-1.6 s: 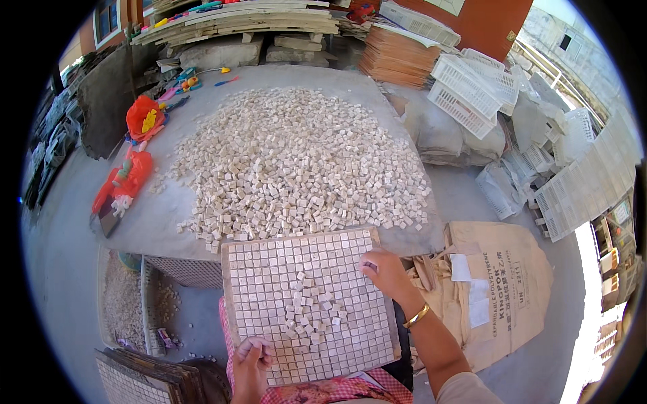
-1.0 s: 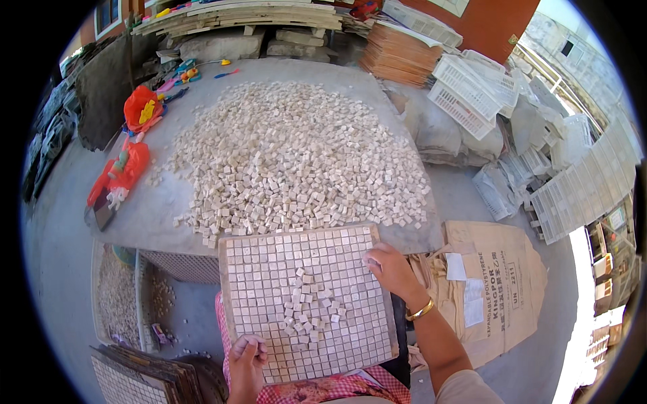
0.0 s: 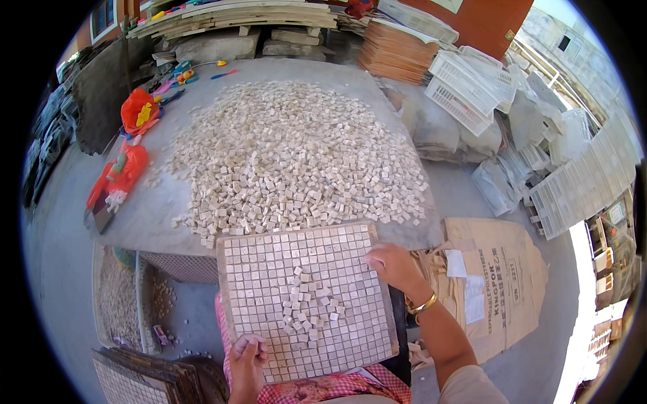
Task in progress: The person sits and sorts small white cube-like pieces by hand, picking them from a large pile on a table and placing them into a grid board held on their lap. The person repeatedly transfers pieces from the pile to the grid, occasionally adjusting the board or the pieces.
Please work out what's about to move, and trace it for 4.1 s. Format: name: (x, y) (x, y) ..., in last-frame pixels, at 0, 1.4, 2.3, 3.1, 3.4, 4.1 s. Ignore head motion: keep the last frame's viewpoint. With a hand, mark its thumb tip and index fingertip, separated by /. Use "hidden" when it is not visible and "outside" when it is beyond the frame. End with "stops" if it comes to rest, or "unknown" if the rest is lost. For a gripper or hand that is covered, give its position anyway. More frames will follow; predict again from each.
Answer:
right hand: (370, 261)/(370, 258) (367, 263)/(367, 259) (366, 256)/(369, 256) (333, 301)/(331, 289) (326, 300)/(327, 288) (328, 305)/(325, 296)

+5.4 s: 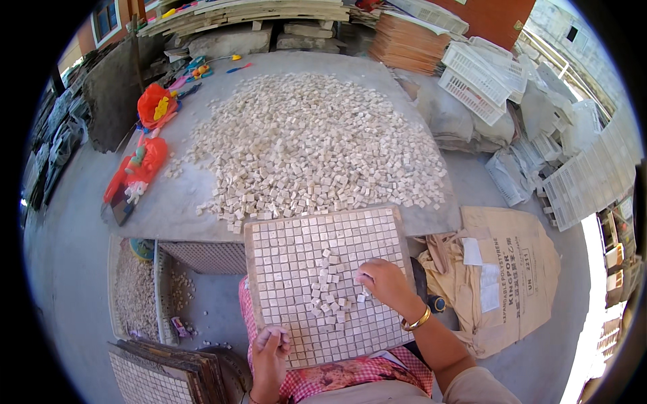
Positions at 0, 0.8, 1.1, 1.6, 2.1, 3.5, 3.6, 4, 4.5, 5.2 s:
left hand: (274, 329)/(282, 332) (292, 331)/(298, 335) (323, 338)/(328, 342) (330, 340)/(336, 344) (324, 329)/(350, 330) (327, 339)/(344, 339) (327, 339)/(343, 339) (327, 339)/(341, 340) (326, 341)/(339, 342) (343, 348)/(342, 349)
right hand: (359, 278)/(362, 276) (380, 297)/(379, 288) (368, 298)/(367, 288) (365, 314)/(365, 302) (367, 312)/(368, 306) (382, 304)/(371, 293) (381, 306)/(370, 296) (382, 303)/(375, 298) (370, 310)/(369, 301) (362, 305)/(357, 297)

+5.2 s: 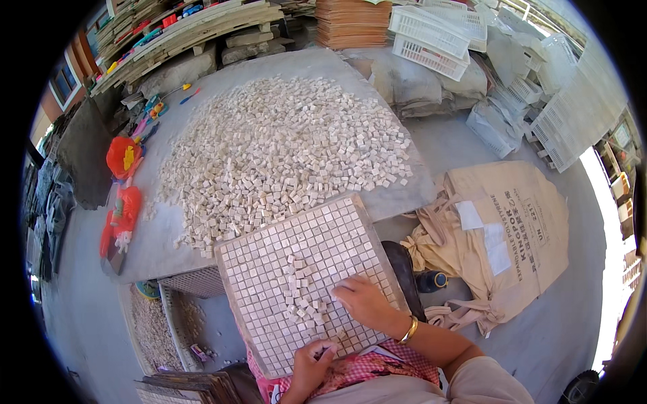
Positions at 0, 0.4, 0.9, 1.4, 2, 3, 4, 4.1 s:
small white square tile: (335, 296) (364, 267) (379, 250) (369, 249) hidden hidden hidden hidden
small white square tile: hidden hidden hidden hidden (331, 307) (382, 251) (372, 249) (372, 249)
right hand: (342, 303)/(335, 295) (369, 272)/(366, 266) (377, 251)/(378, 248) (369, 260)/(373, 251) (337, 311)/(336, 301) (384, 246)/(382, 249) (378, 251)/(375, 248) (378, 250)/(375, 248)

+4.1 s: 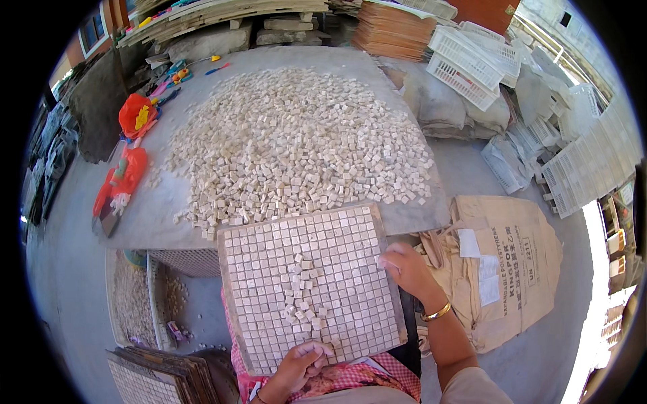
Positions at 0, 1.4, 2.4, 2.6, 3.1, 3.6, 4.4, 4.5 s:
small bunch of stone tiles: hidden (272, 362) (203, 346) hidden hidden hidden hidden hidden
handful of white stone tiles: hidden hidden hidden hidden (289, 356) (293, 363) (301, 356) (302, 353)
left hand: (320, 348)/(330, 352) (272, 344)/(282, 347) (195, 329)/(201, 329) (108, 311)/(112, 311) (283, 335)/(307, 335) (286, 349)/(298, 353) (297, 340)/(309, 345) (298, 337)/(309, 341)
right hand: (386, 264)/(384, 261) (335, 319)/(334, 308) (325, 337)/(318, 319) (321, 337)/(314, 319) (293, 361)/(285, 324) (297, 302)/(300, 263) (301, 293)/(303, 285) (304, 293)/(305, 286)

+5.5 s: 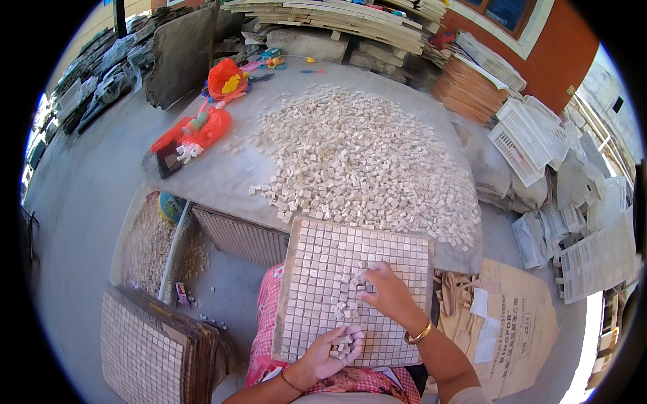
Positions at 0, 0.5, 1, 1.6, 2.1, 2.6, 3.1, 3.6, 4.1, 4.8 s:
right hand: (360, 297)/(366, 280) (363, 302)/(366, 290) (365, 283)/(360, 270) (380, 286)/(378, 281) (374, 290)/(373, 285) (375, 285)/(377, 279) (371, 265)/(370, 259) (369, 266)/(369, 260) (369, 267)/(371, 259) (358, 278)/(361, 272)

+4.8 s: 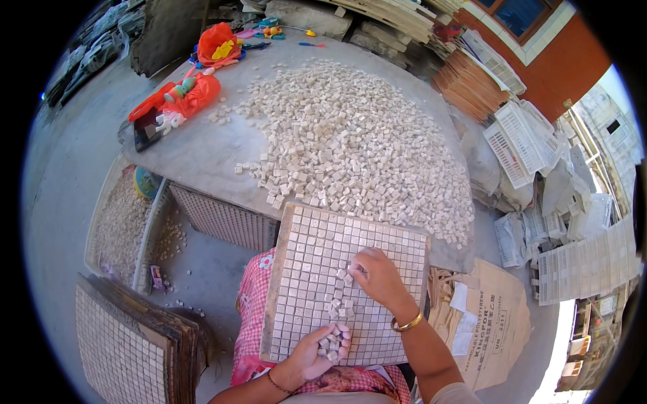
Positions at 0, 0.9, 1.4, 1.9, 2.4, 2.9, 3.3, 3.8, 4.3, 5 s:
handful of white stone tiles: (331, 344) (338, 341) (339, 333) (319, 334) (320, 340) (323, 342) (326, 343) (324, 343) (314, 343) (311, 344)
left hand: (329, 324)/(344, 328) (336, 321)/(352, 323) (332, 312)/(351, 313) (312, 314)/(332, 313) (316, 320)/(328, 323) (319, 321)/(331, 326) (321, 323)/(337, 327) (321, 325)/(338, 327) (311, 323)/(330, 320) (306, 325)/(322, 322)
right hand: (352, 271)/(356, 265) (347, 271)/(350, 262) (357, 263)/(357, 259) (324, 239)/(326, 230) (348, 279)/(351, 271) (346, 265)/(350, 263) (341, 277)/(346, 269) (365, 307)/(370, 294) (356, 310)/(356, 299) (355, 264)/(358, 263)

